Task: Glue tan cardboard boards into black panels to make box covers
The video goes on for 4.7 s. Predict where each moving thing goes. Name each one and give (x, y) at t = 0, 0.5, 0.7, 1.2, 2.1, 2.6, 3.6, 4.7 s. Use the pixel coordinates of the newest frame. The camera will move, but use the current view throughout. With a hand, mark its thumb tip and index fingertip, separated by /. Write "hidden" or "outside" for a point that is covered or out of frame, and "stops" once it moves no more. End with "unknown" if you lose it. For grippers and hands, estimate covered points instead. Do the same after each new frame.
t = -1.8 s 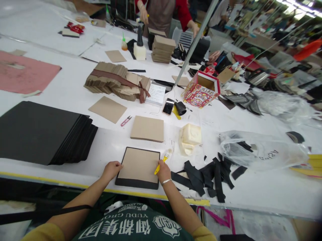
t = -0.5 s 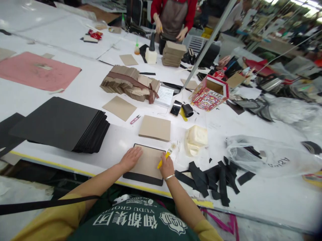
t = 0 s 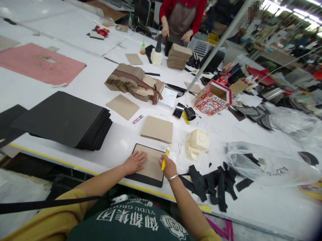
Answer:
yellow glue brush: (165, 159) (146, 148) (158, 152) (169, 158) (186, 182) (186, 183) (184, 179) (159, 155)
black fabric strip: hidden hidden hidden hidden hidden hidden (176, 177) (149, 159)
left hand: (143, 167)/(147, 158) (138, 171)/(143, 163) (137, 171)/(143, 163) (137, 171)/(143, 164) (139, 171)/(143, 164) (140, 170)/(143, 164) (169, 176)/(174, 165) (143, 158)/(145, 159)
right hand: (160, 159)/(161, 154) (144, 146)/(143, 146) (157, 150)/(156, 151) (164, 156)/(163, 155) (182, 183)/(182, 179) (181, 183)/(183, 179) (180, 176)/(180, 173) (155, 161)/(155, 156)

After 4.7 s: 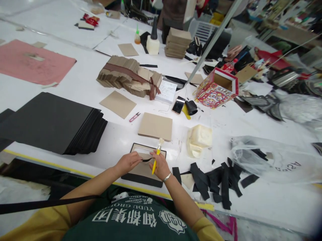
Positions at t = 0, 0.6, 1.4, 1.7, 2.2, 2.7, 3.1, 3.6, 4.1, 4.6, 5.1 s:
yellow glue brush: (157, 157) (169, 159) (183, 178) (177, 179) (163, 171) (162, 166) (176, 161) (166, 163) (168, 162) (168, 155) (168, 154)
black fabric strip: (147, 160) (147, 155) (106, 142) stops
black fabric strip: hidden hidden (177, 175) (173, 177) (156, 169) (150, 164) (144, 172) (143, 173) (148, 157) (148, 150) (149, 150)
left hand: (139, 161)/(141, 162) (134, 150)/(132, 154) (105, 158)/(104, 164) (145, 166)/(144, 165) (151, 169)/(149, 167) (143, 160)/(141, 161) (137, 162)/(134, 163) (138, 163)/(136, 161) (136, 152)/(134, 153) (136, 148)/(133, 152) (137, 148)/(134, 152)
right hand: (152, 163)/(152, 158) (162, 158)/(165, 155) (177, 179)/(179, 176) (172, 178)/(171, 176) (159, 174)/(156, 169) (157, 172)/(156, 166) (176, 158)/(170, 158) (160, 162)/(161, 161) (162, 162)/(164, 160) (163, 153)/(165, 152) (164, 153)/(166, 151)

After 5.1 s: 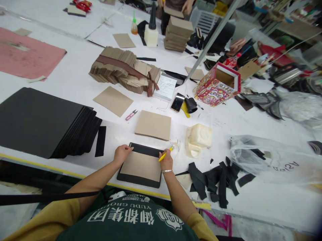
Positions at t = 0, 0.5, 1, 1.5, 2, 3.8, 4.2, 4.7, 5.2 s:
yellow glue brush: (166, 154) (163, 157) (162, 164) (142, 159) (154, 177) (215, 167) (163, 133) (149, 113) (169, 121)
black panel: (35, 120) (35, 120) (35, 120) (33, 121) (103, 158) (141, 166) stops
left hand: (133, 148)/(129, 152) (134, 151)/(133, 145) (102, 158)/(105, 152) outside unknown
right hand: (161, 153)/(163, 151) (158, 155)/(159, 152) (158, 165)/(157, 159) (135, 160)/(135, 154) (147, 176)/(149, 171) (212, 162)/(207, 164) (162, 132)/(161, 131) (145, 113)/(145, 114) unknown

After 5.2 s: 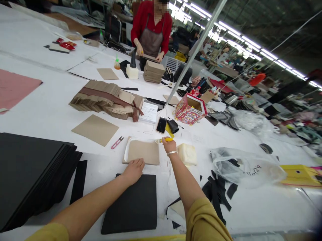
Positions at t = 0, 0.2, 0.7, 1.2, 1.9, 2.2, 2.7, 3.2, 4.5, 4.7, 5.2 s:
yellow glue brush: (157, 146) (164, 147) (181, 178) (163, 179) (166, 207) (162, 202) (159, 200) (159, 198) (149, 189) (131, 182) (162, 187)
tan cardboard board: (141, 151) (141, 151) (143, 151) (136, 159) (136, 204) (133, 200) (132, 199) (132, 197) (134, 200) stops
left hand: (142, 171)/(145, 163) (143, 164)/(145, 158) (143, 164)/(144, 160) (133, 173)/(129, 167) (108, 215)/(107, 219) (107, 212)/(104, 220) (108, 210)/(103, 219) (109, 210)/(104, 218) (122, 209)/(128, 200) stops

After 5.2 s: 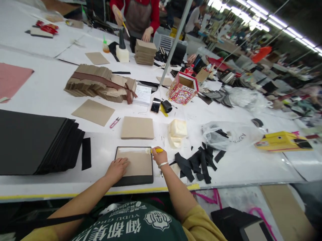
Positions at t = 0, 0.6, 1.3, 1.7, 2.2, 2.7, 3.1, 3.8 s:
yellow glue brush: (155, 151) (182, 162) (187, 162) (153, 162) (167, 165) (148, 161) (152, 150) (151, 147)
black fabric strip: hidden hidden (179, 159) (148, 163) (143, 161) (137, 160) (133, 152) (132, 150)
black fabric strip: hidden hidden hidden (168, 155) (158, 162) (166, 157) stops
left hand: (124, 170)/(129, 164) (125, 170)/(128, 163) (127, 168)/(129, 160) (147, 165)/(145, 166) (136, 159)/(135, 161) (130, 160)/(129, 159) (120, 153)/(119, 156) (119, 151)/(118, 157)
right hand: (152, 149)/(151, 150) (179, 162)/(181, 159) (183, 160)/(184, 157) (148, 165)/(149, 158) (161, 168)/(162, 164) (143, 166)/(145, 160) (147, 151)/(150, 148) (147, 149)/(150, 145)

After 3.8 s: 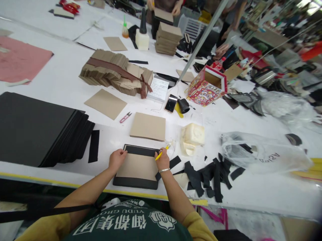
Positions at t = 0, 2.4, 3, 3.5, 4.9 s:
yellow glue brush: (162, 153) (167, 178) (163, 173) (172, 162) (170, 129)
black panel: (28, 127) hidden (139, 167) stops
black fabric strip: (141, 151) (141, 160) hidden hidden hidden
right hand: (158, 153)/(160, 150) (163, 176)/(163, 169) (160, 172)/(161, 167) (166, 162)/(168, 156) (169, 129)/(167, 128)

